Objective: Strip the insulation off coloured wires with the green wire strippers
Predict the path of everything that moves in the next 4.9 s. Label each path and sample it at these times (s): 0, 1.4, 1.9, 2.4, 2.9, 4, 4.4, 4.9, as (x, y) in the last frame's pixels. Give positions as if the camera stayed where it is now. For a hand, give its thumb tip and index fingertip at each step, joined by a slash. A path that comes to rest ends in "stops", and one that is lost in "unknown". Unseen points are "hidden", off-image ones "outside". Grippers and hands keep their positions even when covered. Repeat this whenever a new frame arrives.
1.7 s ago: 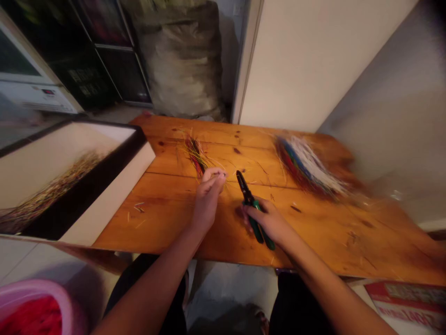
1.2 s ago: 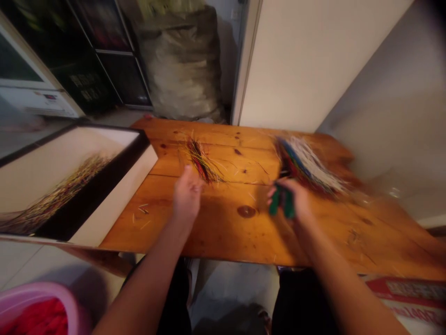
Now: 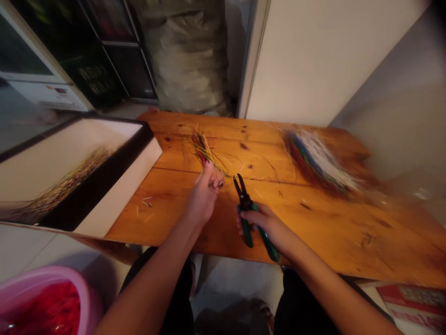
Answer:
green wire strippers: (246, 204) (246, 203) (298, 181) (253, 187) stops
thin yellow wire: hidden hidden hidden hidden hidden (196, 187) (184, 193) (184, 193)
left hand: (208, 160)/(210, 184) (215, 163)/(215, 186) (193, 166)/(193, 187) (200, 164)/(198, 186) (232, 176)/(232, 197) (184, 183)/(182, 194) (175, 179)/(163, 169) (234, 213)/(228, 195)
right hand: (240, 214)/(239, 215) (239, 211)/(244, 218) (291, 181)/(293, 185) (249, 195)/(256, 182) (242, 182)/(234, 186) (251, 184)/(248, 189) (241, 192)/(244, 199) (243, 187)/(241, 188)

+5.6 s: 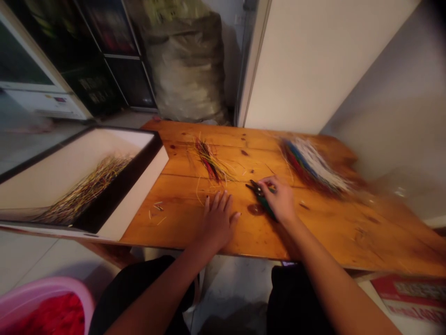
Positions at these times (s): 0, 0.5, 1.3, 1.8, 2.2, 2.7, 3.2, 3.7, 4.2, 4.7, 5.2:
green wire strippers: (259, 190) (259, 190) (261, 192) (265, 184) (239, 200) (237, 202) (237, 206) (255, 207) (274, 201) (290, 196) (286, 199)
thin red wire: hidden hidden (227, 181) (226, 179) (223, 177) (224, 176) (227, 179) (235, 183) (243, 184) (263, 191) (265, 193)
left hand: (238, 213)/(233, 196) (245, 205)/(245, 192) (221, 186)/(223, 182) (219, 180)/(221, 178) (218, 179)/(221, 176) (219, 181)/(223, 177) (223, 183)/(227, 179) (232, 188)/(236, 184) (242, 187)/(241, 189) (261, 192)/(261, 195) (264, 194)/(264, 199)
right hand: (260, 181)/(259, 184) (244, 200)/(240, 199) (259, 205)/(272, 194) (267, 198)/(254, 196) (245, 214)/(233, 212) (242, 217)/(231, 212) (241, 224)/(234, 211) (252, 222)/(246, 215) (269, 210)/(265, 212) (288, 213)/(280, 200) (286, 218)/(273, 200)

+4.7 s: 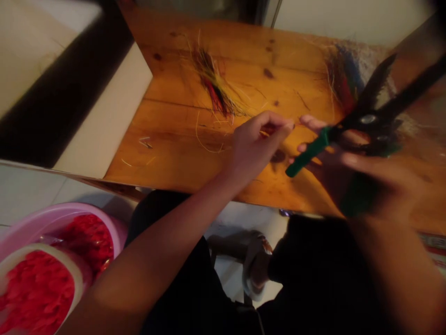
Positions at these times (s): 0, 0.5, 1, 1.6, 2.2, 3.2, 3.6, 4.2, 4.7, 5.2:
green wire strippers: (368, 124) (355, 130) (357, 130) (361, 134) (387, 126) (418, 119) (410, 119) (365, 127) (360, 130) (311, 147)
thin red wire: (295, 123) (300, 125) (302, 129) (303, 127) (303, 125) hidden hidden (290, 110) (302, 122) (303, 117)
left hand: (291, 124)/(290, 130) (297, 128)/(296, 135) (295, 131)/(296, 136) (300, 129)/(298, 135) (299, 125)/(294, 133) (211, 57)/(229, 68) (244, 77)/(247, 76) (286, 109)/(281, 113) (298, 123)/(291, 122) (303, 118)/(297, 121)
right hand: (337, 158)/(338, 133) (330, 165)/(324, 132) (332, 163)/(328, 135) (337, 167)/(337, 147) (364, 157)/(367, 138) (398, 144)/(397, 141) (391, 144)/(394, 146) (349, 152)/(339, 140) (340, 155)/(327, 138) (304, 163)/(286, 155)

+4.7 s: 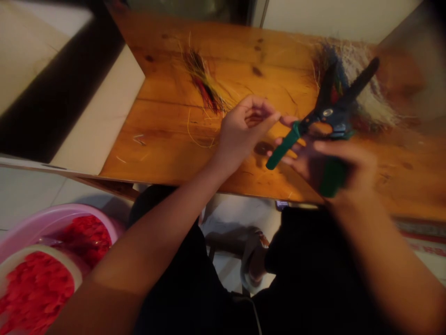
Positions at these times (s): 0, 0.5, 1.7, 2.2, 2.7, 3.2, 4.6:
green wire strippers: (326, 116) (289, 136) (278, 133) (276, 134) (275, 135) (275, 134) (355, 110)
thin red wire: (280, 114) (279, 108) (267, 104) (265, 104) (263, 103) (264, 104) hidden
left hand: (277, 114)/(271, 114) (280, 110)/(274, 112) (261, 106)/(259, 108) (262, 107)/(255, 107) (260, 106)/(252, 107) (260, 106)/(252, 108) (248, 106)/(240, 134)
right hand: (312, 141)/(301, 126) (283, 151)/(269, 145) (268, 144)/(256, 144) (266, 144)/(257, 146) (266, 144)/(258, 148) (266, 144)/(260, 150) (336, 117)/(329, 130)

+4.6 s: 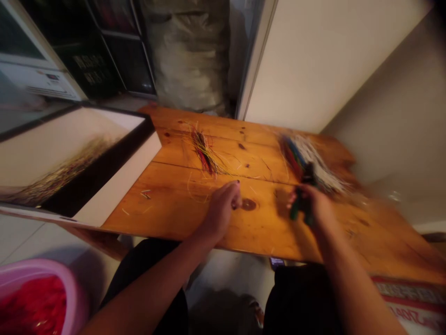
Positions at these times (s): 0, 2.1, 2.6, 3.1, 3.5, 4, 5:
green wire strippers: (307, 186) hidden (284, 192) (288, 190) stops
thin yellow wire: (190, 193) (190, 193) (190, 193) (190, 193) (190, 193) (190, 191) (233, 234)
thin red wire: hidden (137, 155) hidden hidden hidden hidden (281, 271)
left hand: (235, 183)/(230, 200) (195, 162)/(197, 167) (227, 187)/(232, 192) (248, 201)/(253, 208) (246, 212)/(250, 223) (233, 188)/(233, 185) (255, 197)/(254, 200)

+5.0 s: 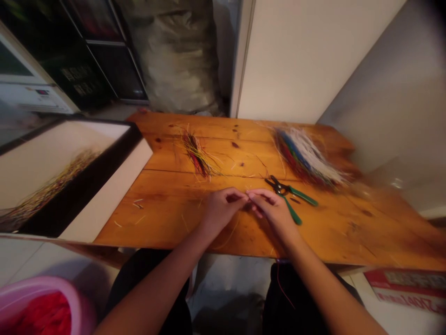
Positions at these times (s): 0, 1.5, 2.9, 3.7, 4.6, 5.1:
thin yellow wire: (226, 239) (252, 221) (263, 229) (275, 266) (265, 233) hidden
thin red wire: (279, 274) (279, 286) (282, 287) (288, 288) (278, 291) (294, 289)
left hand: (248, 198)/(248, 201) (255, 201)/(246, 204) (248, 200)/(249, 205) (252, 210)/(251, 207) (251, 207)/(254, 203) (249, 201)/(245, 203)
right hand: (250, 195)/(247, 194) (254, 206)/(255, 208) (254, 210)/(255, 213) (261, 215)/(264, 216) (260, 214)/(263, 216) (256, 206)/(255, 210)

